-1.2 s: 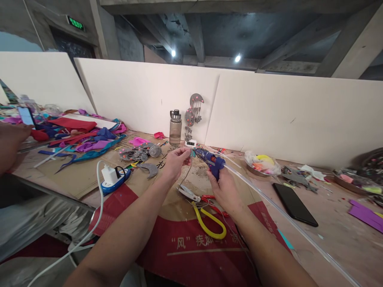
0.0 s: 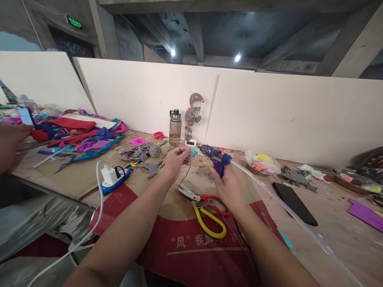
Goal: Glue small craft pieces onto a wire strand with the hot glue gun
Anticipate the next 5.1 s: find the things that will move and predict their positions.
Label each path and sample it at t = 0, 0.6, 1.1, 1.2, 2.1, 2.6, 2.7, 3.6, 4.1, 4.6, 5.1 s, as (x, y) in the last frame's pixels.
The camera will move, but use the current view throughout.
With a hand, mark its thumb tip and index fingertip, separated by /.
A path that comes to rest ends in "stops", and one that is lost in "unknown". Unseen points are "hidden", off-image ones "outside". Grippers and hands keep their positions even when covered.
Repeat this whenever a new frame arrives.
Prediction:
blue hot glue gun: (217, 158) (219, 174) (230, 176) (230, 176) hidden hidden hidden hidden hidden hidden hidden
wire strand with small teal and grey craft pieces: (193, 152) (197, 155) (202, 159) (203, 160) (205, 163) (204, 165) (204, 165) (205, 168) stops
left hand: (193, 150)/(190, 154) (194, 157)/(194, 157) (198, 161)/(199, 160) (200, 161)/(199, 159) (203, 160)/(202, 163) (204, 163)/(202, 165) (203, 164)/(202, 165) (201, 168)/(202, 169) (202, 169)/(202, 170) (204, 164)/(206, 165) (207, 169)/(206, 169)
right hand: (213, 168)/(215, 165) (221, 172)/(227, 175) (204, 166)/(208, 165) (205, 165)/(208, 165) (208, 165)/(208, 167) (207, 164)/(209, 168) (207, 165)/(210, 167) (210, 166)/(206, 164) (209, 169)/(207, 169) (213, 166)/(212, 169) (210, 168)/(208, 170)

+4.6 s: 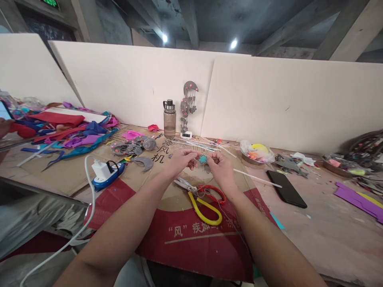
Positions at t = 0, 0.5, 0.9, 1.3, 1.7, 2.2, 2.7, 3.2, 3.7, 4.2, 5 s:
wire strand with small teal and grey craft pieces: (202, 159) (202, 161) (200, 160) (199, 159) (175, 143) (165, 139) (182, 143) (187, 145) stops
left hand: (199, 155)/(201, 157) (202, 160)/(202, 160) (199, 159)/(198, 160) (200, 161)/(199, 162) (177, 144)/(178, 144) (166, 137)/(164, 139) (183, 141)/(180, 144) (187, 143)/(185, 144) (186, 143)/(185, 143) (187, 143)/(185, 145) (189, 145)/(186, 146)
right hand: (208, 157)/(207, 160) (205, 159)/(204, 161) (203, 160)/(201, 158) (203, 160)/(201, 160) (201, 159)/(200, 163) (212, 162)/(202, 172) unknown

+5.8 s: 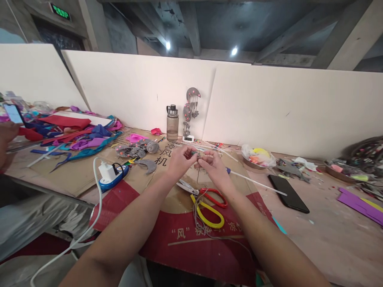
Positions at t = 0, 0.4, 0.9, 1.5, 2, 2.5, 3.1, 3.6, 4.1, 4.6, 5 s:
wire strand with small teal and grey craft pieces: (198, 155) (199, 156) (200, 157) (208, 156) (209, 157) (208, 157) (207, 158) (206, 159) (207, 159) (206, 160) (211, 157)
left hand: (196, 155)/(196, 152) (197, 156)/(196, 156) (197, 158)/(198, 158) (197, 152)/(195, 152) (194, 152)/(191, 157) (187, 146)/(182, 158) (189, 149)/(186, 160) (190, 157)/(193, 158) (190, 154)/(187, 162) (188, 158)/(191, 162) (177, 149)/(180, 151)
right hand: (201, 159)/(205, 154) (204, 156)/(204, 157) (205, 156)/(203, 158) (216, 156)/(214, 157) (216, 156)/(214, 157) (216, 156)/(213, 158) (215, 157)/(213, 160) (213, 159)/(211, 161) (214, 158)/(212, 161) (214, 158)/(212, 161) (218, 156)/(216, 158)

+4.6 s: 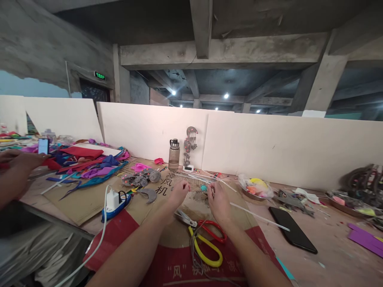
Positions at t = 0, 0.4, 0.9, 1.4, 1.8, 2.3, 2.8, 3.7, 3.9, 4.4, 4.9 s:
left hand: (187, 187)/(190, 191) (177, 177)/(180, 180) (185, 181)/(186, 181) (188, 180)/(183, 189) (190, 179)/(188, 187) (183, 177)/(182, 179) (183, 173)/(180, 177) (195, 190)/(199, 184) (201, 191)/(203, 188) (201, 192)/(203, 191) (199, 189)/(199, 191)

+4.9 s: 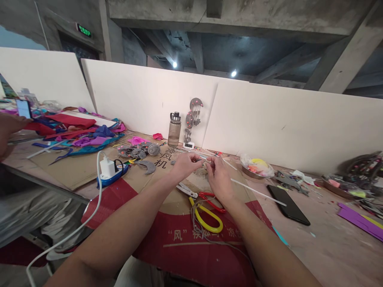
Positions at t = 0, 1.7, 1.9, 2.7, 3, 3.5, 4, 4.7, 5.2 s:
wire strand with small teal and grey craft pieces: (204, 162) (182, 139) (184, 141) (189, 148) stops
left hand: (202, 163)/(202, 164) (181, 137)/(179, 137) (183, 139)/(181, 140) (189, 145)/(186, 149) (192, 146)/(188, 149) stops

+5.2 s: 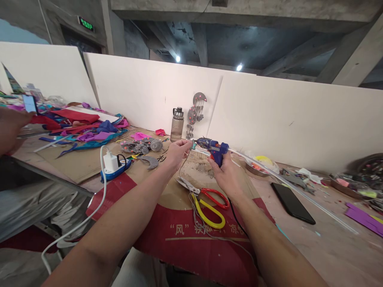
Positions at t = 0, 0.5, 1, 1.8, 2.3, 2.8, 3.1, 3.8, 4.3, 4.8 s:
blue hot glue gun: (215, 149) (215, 149) (215, 149) (217, 148) (215, 160) (213, 171) (213, 171) hidden hidden hidden
wire strand with small teal and grey craft pieces: (194, 146) (192, 145) (193, 145) (192, 144) (198, 147) (204, 153) (206, 155) stops
left hand: (195, 142)/(191, 146) (194, 142)/(190, 146) (195, 142)/(191, 146) (193, 142)/(189, 145) (199, 146)/(195, 146) (201, 153)/(202, 152) (203, 156)/(204, 153) (210, 158)/(209, 156) (208, 156)/(207, 157) (207, 155)/(206, 157)

